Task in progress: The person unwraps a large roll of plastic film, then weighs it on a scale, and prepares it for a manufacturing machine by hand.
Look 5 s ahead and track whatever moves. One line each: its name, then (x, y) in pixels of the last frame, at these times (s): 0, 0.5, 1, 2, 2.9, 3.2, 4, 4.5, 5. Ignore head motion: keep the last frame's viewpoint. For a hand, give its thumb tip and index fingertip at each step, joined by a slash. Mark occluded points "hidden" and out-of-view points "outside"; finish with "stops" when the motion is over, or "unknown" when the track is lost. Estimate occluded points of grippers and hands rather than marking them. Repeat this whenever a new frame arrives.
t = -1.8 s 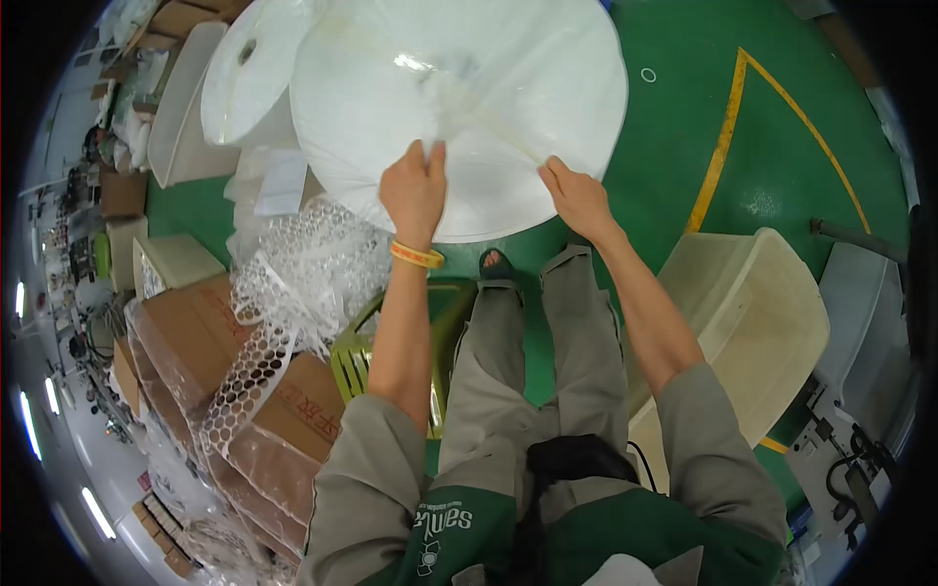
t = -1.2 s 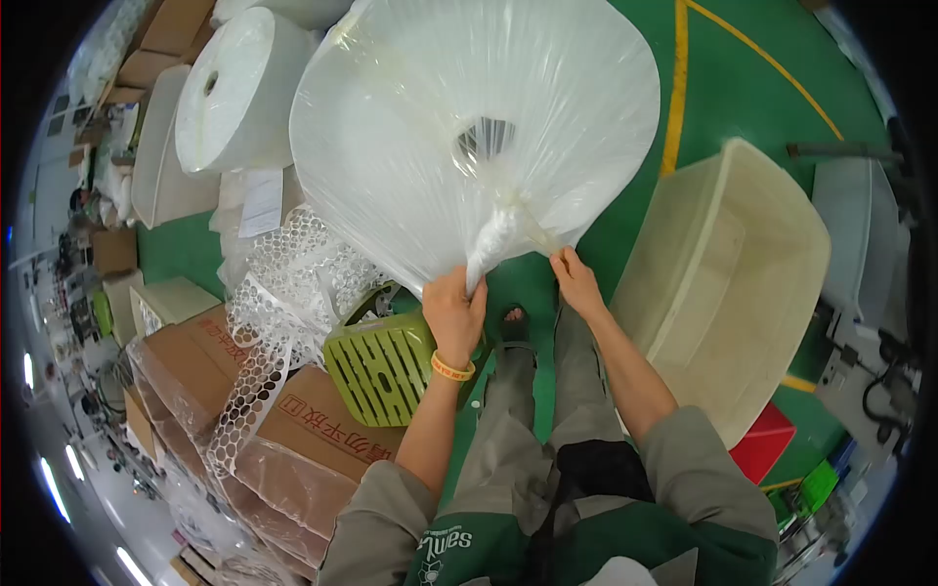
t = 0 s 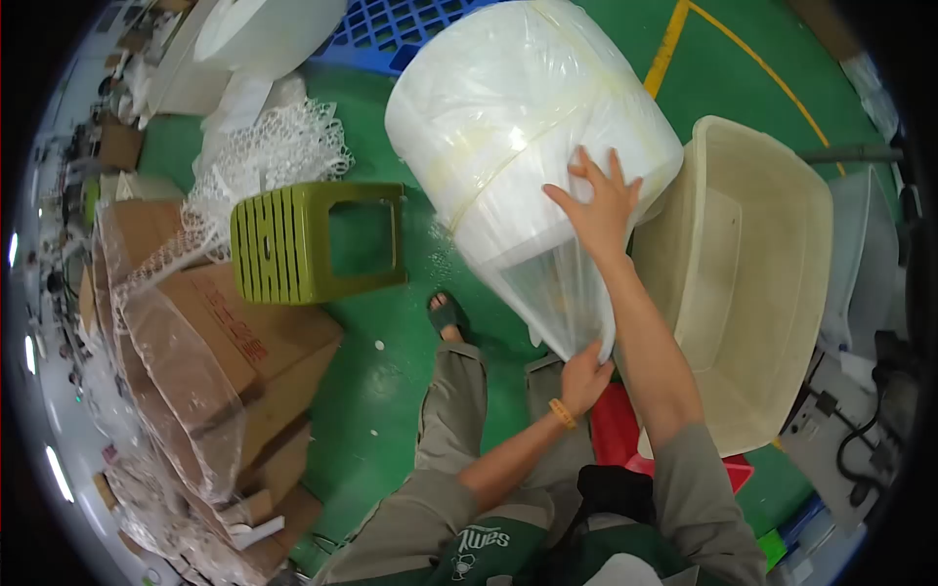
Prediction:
large white roll wrapped in clear plastic: (531, 135) (457, 141) (470, 149) (454, 245) (420, 314) (401, 381) (385, 487) (406, 443) (397, 447)
left hand: (607, 362)/(599, 351) (453, 270)/(434, 249) (362, 105)/(370, 113) (371, 270)/(369, 265) (392, 379)/(379, 378) (471, 444)/(466, 450) (416, 523)/(435, 538) (413, 525)/(431, 522) (410, 515)/(428, 523)
right hand: (553, 191)/(579, 155) (542, 136)/(578, 104) (540, 157)/(564, 119) (542, 154)/(534, 130) (481, 373)/(467, 341) (420, 345)/(410, 314) (373, 396)/(386, 362) (357, 242)/(389, 236) (359, 308)/(368, 310)

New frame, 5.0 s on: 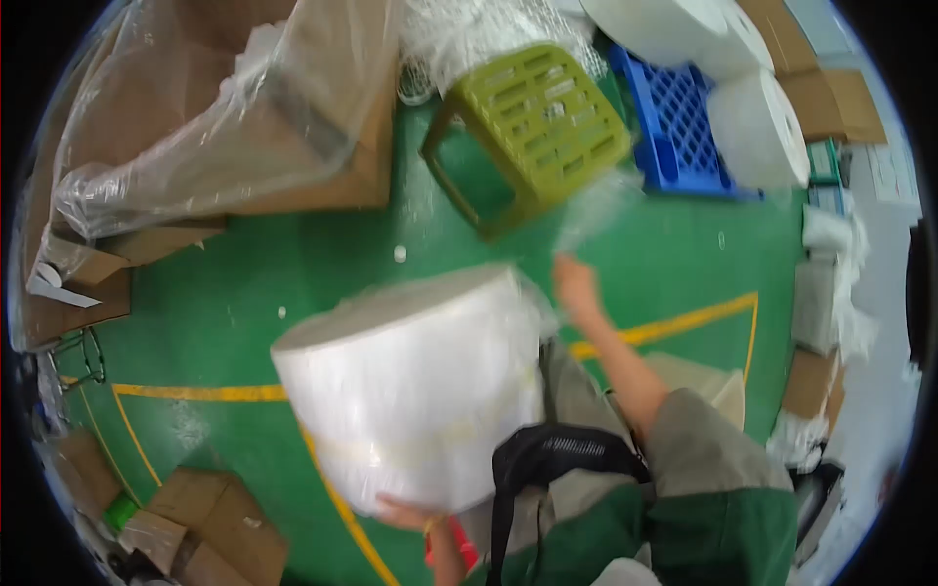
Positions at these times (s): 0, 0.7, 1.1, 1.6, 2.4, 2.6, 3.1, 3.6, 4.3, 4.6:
large white roll wrapped in clear plastic: (410, 390) (302, 462) (221, 497) (158, 470) (111, 452) (105, 450) (93, 445) (82, 443) (90, 466) (94, 482)
left hand: (382, 482)/(372, 495) (352, 513)/(343, 527) (230, 493)/(240, 513) (195, 498)/(208, 518) (137, 491)/(152, 506) (137, 488)/(156, 497) (108, 483)/(120, 489) (102, 483)/(111, 480) (105, 484)/(112, 483) (117, 505)/(120, 498)
right hand: (568, 261)/(566, 270) (305, 434)/(315, 392) (209, 523)/(186, 502) (143, 442)/(119, 418) (89, 425)/(84, 407) (85, 430)/(79, 413) (76, 419)/(75, 407) (67, 428)/(68, 420) (75, 452)/(73, 445) (77, 470)/(76, 466)

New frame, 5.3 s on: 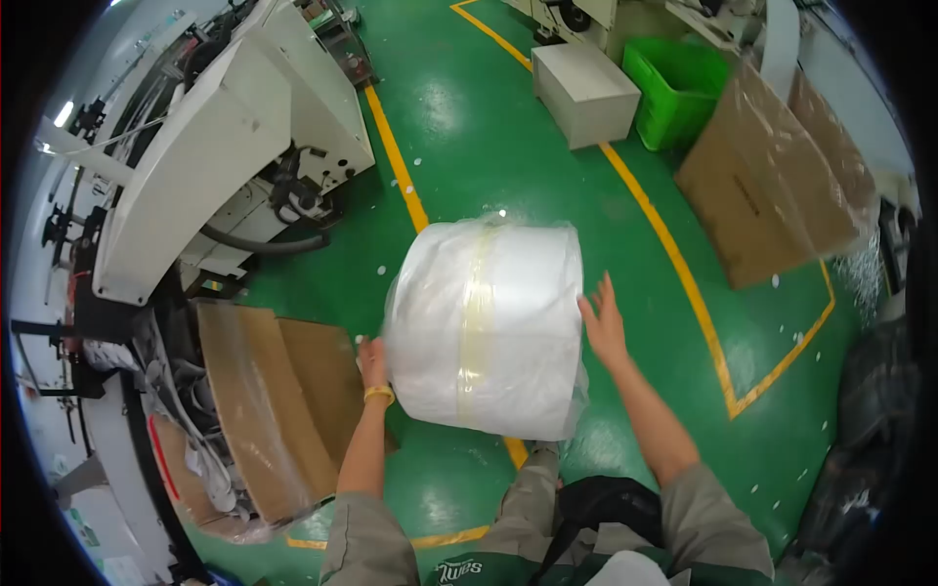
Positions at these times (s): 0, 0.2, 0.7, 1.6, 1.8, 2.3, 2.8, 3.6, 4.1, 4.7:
large white roll wrapped in clear plastic: (485, 328) (490, 262) (495, 123) (462, 39) (455, 22) outside outside outside outside outside
left hand: (380, 341)/(371, 338) (388, 308)/(395, 314) (424, 147)/(403, 156) (434, 69)/(420, 81) (433, 43)/(416, 51) outside/(413, 11) (416, 0)/(416, 7) outside outside outside
right hand: (577, 304)/(604, 282) (554, 301)/(585, 276) (545, 88)/(559, 87) (501, 40)/(516, 30) (482, 7)/(499, 0) outside outside outside outside outside

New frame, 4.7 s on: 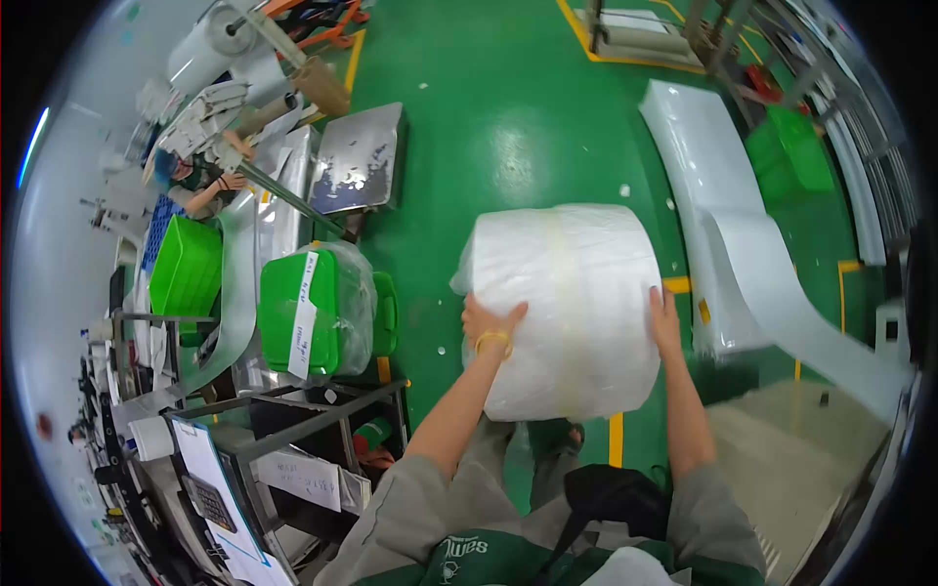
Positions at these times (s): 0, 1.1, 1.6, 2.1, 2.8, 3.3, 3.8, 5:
large white roll wrapped in clear plastic: (566, 311) (523, 31) outside outside outside outside outside outside
left hand: (525, 312)/(468, 299) (471, 100)/(466, 117) (463, 45)/(455, 53) (475, 50)/(469, 54) (495, 45)/(500, 55) (384, 39)/(386, 56) (386, 37)/(388, 57) (514, 84)/(517, 107)
right hand: (655, 295)/(663, 288) (597, 63)/(601, 70) outside/(565, 5) outside outside outside outside (433, 2)/outside

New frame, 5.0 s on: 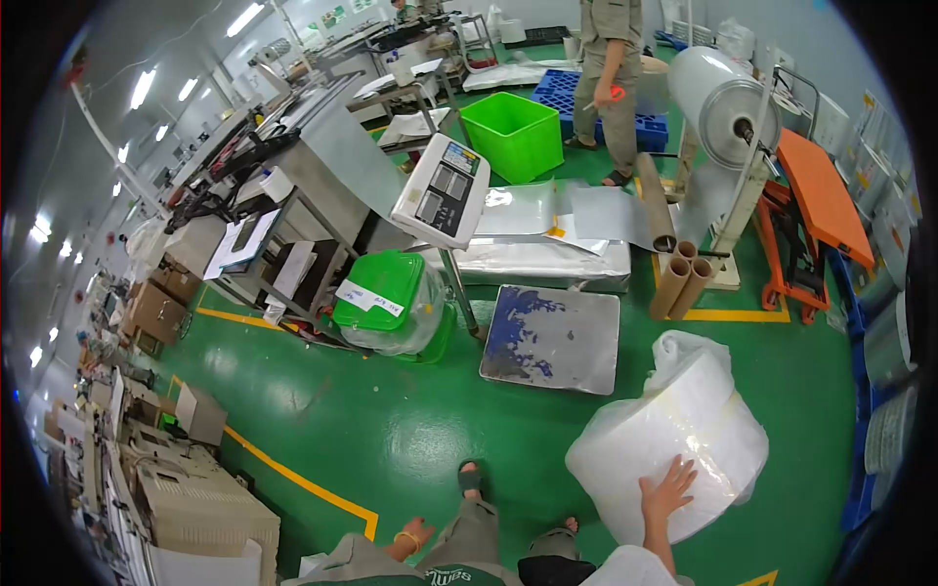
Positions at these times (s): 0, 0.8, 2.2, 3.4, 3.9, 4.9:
large white roll wrapped in clear plastic: (671, 447) (372, 362) stops
left hand: (435, 528)/(421, 518) (430, 480)/(424, 457) (292, 508)/(294, 514) (48, 298)/(37, 290) (53, 299)/(43, 302) (274, 399)/(276, 398)
right hand: (644, 486)/(682, 459) (533, 435)/(524, 456) (451, 214)/(440, 224) (140, 158)/(141, 147) (240, 292)/(255, 276) (299, 353)/(311, 365)

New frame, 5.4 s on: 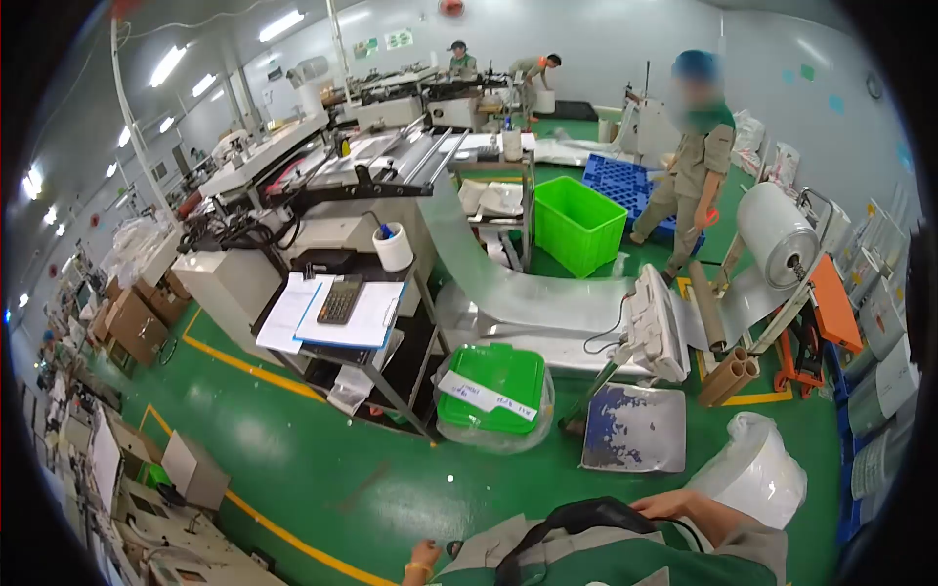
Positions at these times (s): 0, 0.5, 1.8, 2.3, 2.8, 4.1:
left hand: (443, 545)/(433, 539) (433, 536)/(426, 530) (287, 554)/(291, 558) (254, 527)/(259, 530) (216, 468)/(221, 474) (202, 396)/(207, 398)
right hand: (629, 522)/(618, 523) (590, 531)/(582, 523) (269, 418)/(273, 418) (214, 417)/(219, 417) (199, 375)/(203, 375) (86, 406)/(87, 412)

